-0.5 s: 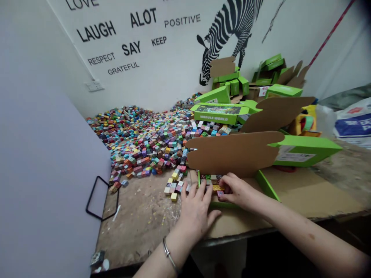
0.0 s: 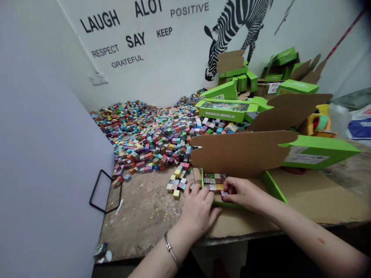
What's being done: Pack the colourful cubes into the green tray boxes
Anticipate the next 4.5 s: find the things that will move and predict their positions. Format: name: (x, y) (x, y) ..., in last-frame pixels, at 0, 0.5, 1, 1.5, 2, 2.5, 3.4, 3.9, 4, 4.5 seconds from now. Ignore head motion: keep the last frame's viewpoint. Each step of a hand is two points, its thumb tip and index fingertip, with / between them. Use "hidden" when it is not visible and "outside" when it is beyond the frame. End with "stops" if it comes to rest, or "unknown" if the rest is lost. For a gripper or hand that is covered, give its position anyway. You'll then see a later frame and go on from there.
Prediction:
magenta patterned cube: (224, 193) (223, 193) (229, 194) (161, 198) (124, 207) stops
left hand: (222, 209)/(215, 199) (221, 208)/(214, 201) (232, 213)/(222, 192) (185, 229)/(185, 216) (161, 215)/(166, 204) (148, 216)/(151, 206) (152, 218)/(158, 211) (152, 218)/(159, 211) (153, 217)/(159, 211) (149, 219)/(155, 212)
right hand: (227, 197)/(227, 194) (223, 195)/(228, 194) (228, 193)/(228, 190) (164, 195)/(162, 186) (175, 175)/(166, 169) (159, 179)/(155, 168) (142, 171)/(147, 161) (134, 174)/(145, 161) (134, 173)/(145, 161) (139, 181)/(141, 169)

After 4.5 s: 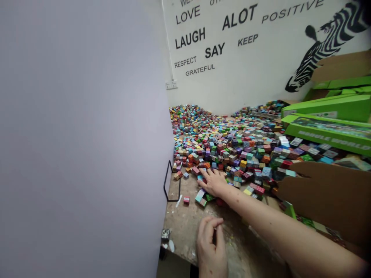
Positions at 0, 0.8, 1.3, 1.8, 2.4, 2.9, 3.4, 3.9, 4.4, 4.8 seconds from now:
clump of light blue and pink cubes: hidden (199, 187) (199, 187) (199, 186) (239, 205) (300, 241) outside (331, 241) (345, 251) (345, 257)
left hand: (217, 227)/(224, 223) (216, 227)/(223, 223) (218, 228)/(225, 224) (218, 228)/(226, 225) (249, 233)/(227, 203) (295, 259)/(274, 225) (243, 226)/(240, 210) (340, 277)/(327, 231) (338, 270)/(342, 245) (331, 256)/(334, 244)
right hand: (199, 180)/(200, 169) (212, 178)/(210, 173) (205, 175)/(206, 177) (195, 193)/(201, 187) (248, 193)/(234, 205) (340, 242)/(304, 245) outside (333, 247)/(323, 228) (341, 258)/(333, 254) (360, 261)/(352, 260)

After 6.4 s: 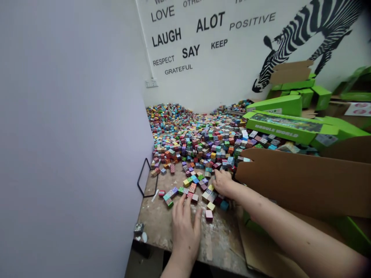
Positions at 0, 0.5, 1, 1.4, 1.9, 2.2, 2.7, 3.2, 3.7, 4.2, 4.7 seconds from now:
clump of purple and green cubes: (172, 192) (172, 192) (172, 192) (172, 192) (172, 192) (166, 198) (168, 197) (167, 195) (164, 192) (183, 183) (250, 195)
clump of red and teal cubes: hidden hidden hidden hidden hidden hidden hidden hidden (158, 198) (185, 196) (245, 202)
left hand: (197, 209)/(192, 195) (198, 212)/(191, 198) (204, 218)/(194, 199) (215, 229)/(197, 196) (198, 223)/(188, 202) (162, 228)/(161, 215) (165, 216)/(162, 197) (162, 216)/(159, 198) (156, 212)/(152, 202) (192, 199)/(182, 184) (242, 216)/(230, 187)
right hand: (213, 182)/(211, 174) (207, 153)/(215, 145) (202, 150)/(214, 143) (202, 155)/(212, 152) (191, 176)/(195, 170) (162, 210)/(166, 191) (177, 195)/(173, 196) (164, 199)/(172, 194) (161, 199)/(168, 193) (180, 186)/(177, 187) (255, 206)/(246, 191)

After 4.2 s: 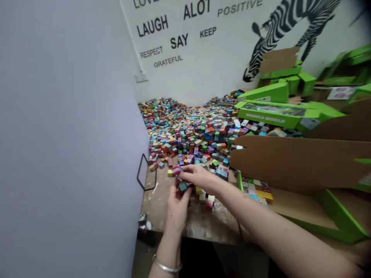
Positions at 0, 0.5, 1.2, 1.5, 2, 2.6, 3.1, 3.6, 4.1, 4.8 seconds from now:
clump of purple and green cubes: (180, 175) (245, 178) (288, 196) (281, 191) (283, 188) (281, 188) (281, 188) (281, 188) hidden hidden
clump of red and teal cubes: (183, 185) (240, 185) (278, 198) (264, 194) (272, 197) (273, 202) (290, 220) (314, 196) (293, 194) (296, 196)
left hand: (190, 187)/(180, 176) (235, 196)/(224, 173) (274, 204)/(271, 189) (259, 200)/(259, 187) (264, 204)/(269, 187) (268, 212)/(261, 186) (276, 223)/(281, 196) (279, 212)/(272, 185) (320, 221)/(285, 187) (319, 220)/(290, 189)
right hand: (178, 177)/(175, 178) (246, 186)/(238, 175) (293, 203)/(281, 190) (287, 196)/(275, 185) (280, 193)/(274, 187) (285, 202)/(272, 197) (274, 218)/(269, 207) (299, 195)/(298, 188) (290, 188)/(286, 188) (304, 198)/(304, 194)

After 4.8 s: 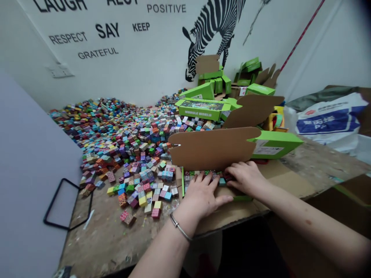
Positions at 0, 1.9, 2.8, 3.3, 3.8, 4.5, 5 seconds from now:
clump of red and teal cubes: (224, 180) hidden hidden (213, 188) stops
clump of red, blue and purple cubes: hidden hidden hidden hidden (144, 177) (198, 181) (215, 192)
left hand: (234, 197)/(219, 175) (235, 201)/(221, 177) (236, 206)/(221, 178) (125, 196)/(118, 189) (133, 203)/(128, 193) (167, 213)/(167, 194) (197, 209)/(200, 199)
right hand: (229, 179)/(229, 175) (204, 171)/(197, 170) unknown

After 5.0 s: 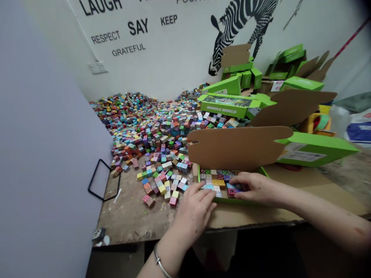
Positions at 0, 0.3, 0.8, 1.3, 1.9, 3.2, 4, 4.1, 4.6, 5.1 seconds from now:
clump of dark red and blue cubes: hidden hidden hidden hidden hidden hidden (145, 176) (145, 175) (237, 181) (243, 184)
left hand: (214, 203)/(217, 194) (217, 202)/(220, 196) (215, 201)/(219, 200) (215, 199)/(220, 196) (216, 200)/(227, 196) (167, 220)/(168, 210) (154, 209)/(139, 198) (153, 208)/(139, 198) (171, 204)/(164, 190) (238, 210)/(229, 187)
right hand: (235, 194)/(228, 189) (234, 193)/(227, 185) (232, 195)/(234, 188) (235, 197)/(231, 188) (230, 198)/(225, 189) (150, 195)/(157, 176) (146, 196)/(143, 190) (143, 194)/(141, 187) (231, 184)/(238, 179) (246, 188)/(244, 180)

